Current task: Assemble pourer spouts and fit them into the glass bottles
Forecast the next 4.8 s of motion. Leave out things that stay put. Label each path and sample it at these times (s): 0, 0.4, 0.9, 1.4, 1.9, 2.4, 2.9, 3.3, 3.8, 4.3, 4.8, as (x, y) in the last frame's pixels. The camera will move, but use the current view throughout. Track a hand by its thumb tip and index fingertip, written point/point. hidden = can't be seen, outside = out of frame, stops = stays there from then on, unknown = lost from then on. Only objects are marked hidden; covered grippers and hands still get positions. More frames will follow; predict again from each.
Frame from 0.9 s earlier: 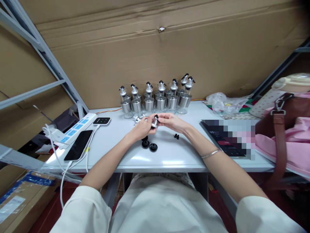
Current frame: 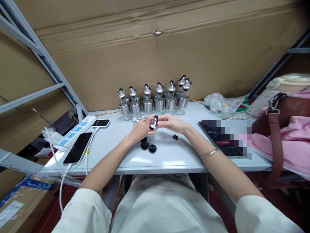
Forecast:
silver pourer spout with black lever and stopper: (154, 122) (158, 122) (174, 81) (168, 79) (180, 40) (174, 105) (169, 112) (164, 104) (162, 108) (162, 109) (162, 111)
glass bottle with steel sleeve: hidden hidden hidden hidden (167, 64) (160, 120) (160, 128) stops
left hand: (152, 129)/(154, 116) (156, 128)/(156, 115) (153, 125)/(155, 116) (153, 126)/(157, 121) (144, 117)/(143, 107) (158, 128)/(153, 111) (163, 137)/(160, 119) stops
right hand: (158, 124)/(154, 124) (158, 114)/(158, 119) (170, 71)/(176, 80) (168, 88)/(170, 84) (174, 45)/(179, 44) (163, 106)/(169, 109) (157, 110)/(166, 115) (159, 90)/(164, 101) (156, 93)/(162, 102) (155, 95)/(162, 106) (157, 96)/(161, 107)

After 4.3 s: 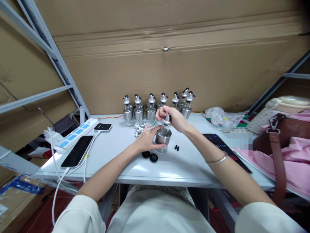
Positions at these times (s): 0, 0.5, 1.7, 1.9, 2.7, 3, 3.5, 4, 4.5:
silver pourer spout with black lever and stopper: (167, 119) (167, 121) (173, 93) stops
silver pourer spout body: hidden hidden hidden hidden hidden hidden (143, 130) (152, 126) (154, 123)
left hand: (165, 146)/(163, 128) (165, 147)/(164, 129) (125, 115)/(122, 112) (124, 114)/(122, 111) (123, 113)/(123, 111) (130, 119)/(133, 113) (143, 132)/(144, 132) (154, 128)/(148, 130) (152, 128)/(153, 127)
right hand: (162, 106)/(167, 116) (164, 107)/(166, 117) (170, 103)/(174, 98) (169, 103)/(174, 97) (193, 104)/(188, 107) (182, 112)/(181, 108) (172, 119)/(168, 119) (156, 131)/(158, 129) (157, 126)/(158, 125)

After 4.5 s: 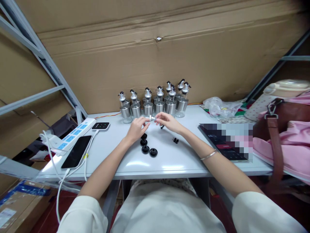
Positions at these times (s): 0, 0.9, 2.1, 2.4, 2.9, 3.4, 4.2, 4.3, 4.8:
silver pourer spout body: (152, 118) (156, 122) stops
small black spout cap: hidden (175, 138) (173, 138) (168, 133) (167, 134) (165, 133) (168, 132) (169, 136) (166, 133)
left hand: (150, 123)/(151, 122) (151, 129)/(154, 123) stops
right hand: (155, 121)/(156, 119) (156, 119)/(158, 122) (173, 138)/(172, 138) (166, 135)/(168, 135) (167, 134)/(167, 134) (167, 134)/(167, 133) (168, 133)/(168, 134) (168, 136)/(169, 136) (167, 134)/(168, 133)

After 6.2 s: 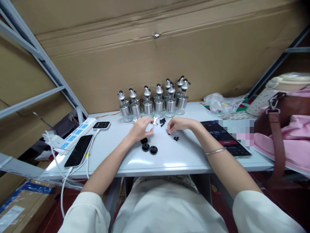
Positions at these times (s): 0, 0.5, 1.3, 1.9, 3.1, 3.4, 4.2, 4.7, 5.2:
silver pourer spout body: (155, 121) (155, 121) (157, 121) (157, 121) (157, 120) (158, 121) (161, 114) (161, 115) (159, 118)
small black spout cap: (169, 134) (167, 131) (160, 118) (159, 118) hidden hidden hidden hidden hidden
round black stopper: hidden hidden hidden hidden hidden hidden (144, 134) (144, 134) (149, 129)
left hand: (150, 128)/(153, 124) (151, 129)/(154, 124) (151, 129)/(155, 124) (151, 128)/(155, 124) (152, 126)/(156, 122) (153, 127)/(156, 123) (147, 126)/(144, 127) (147, 129)/(141, 134) (150, 123)/(144, 129)
right hand: (170, 133)/(170, 133) (168, 132)/(169, 132) (160, 118)/(161, 118) (159, 120)/(161, 118) (161, 117)/(155, 116) (163, 118)/(157, 117) (164, 111)/(161, 112) (163, 112)/(160, 112) (161, 114)/(159, 114)

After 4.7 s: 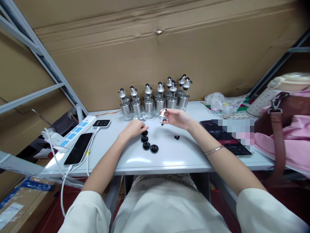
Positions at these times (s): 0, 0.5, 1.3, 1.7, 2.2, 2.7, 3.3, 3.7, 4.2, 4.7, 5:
round black stopper: (144, 133) (150, 128) (155, 126) (158, 123) (157, 123) (158, 124) (159, 125) (161, 125) (160, 123) (156, 118) (157, 117)
left hand: (148, 128)/(141, 133) (151, 122)/(145, 127) (153, 120)/(149, 126) (154, 124)/(153, 126) (153, 124)/(152, 125) (152, 126)/(156, 123) (154, 127)/(157, 125) (156, 127)/(158, 125) (154, 126)/(157, 124) (152, 122)/(153, 119) (152, 121)/(153, 119)

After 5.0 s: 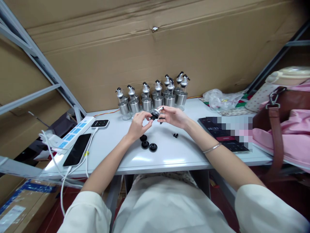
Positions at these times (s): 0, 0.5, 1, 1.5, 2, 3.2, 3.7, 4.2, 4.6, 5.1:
silver pourer spout body: (157, 112) (158, 112) (158, 115) (158, 115) (158, 115) (155, 118) (154, 122) (153, 126) (153, 127) (153, 123)
round black stopper: (155, 116) (155, 115) (156, 121) (156, 120) (156, 120) (153, 117) (152, 120) (152, 124) (153, 124) (153, 120)
left hand: (150, 120)/(151, 118) (150, 120)/(151, 118) (153, 126)/(159, 117) (153, 125)/(158, 118) (153, 124)/(157, 117) (152, 120)/(150, 119) (152, 124)/(149, 125) (151, 127)/(146, 129) (150, 127)/(146, 129) (153, 123)/(150, 124)
right hand: (162, 109)/(160, 109) (161, 110)/(159, 111) (161, 113)/(158, 112) (161, 113)/(158, 112) (160, 113)/(157, 112) (154, 121)/(154, 116) (157, 124)/(155, 119) (156, 128)/(155, 122) (157, 128)/(158, 123) (155, 125)/(157, 119)

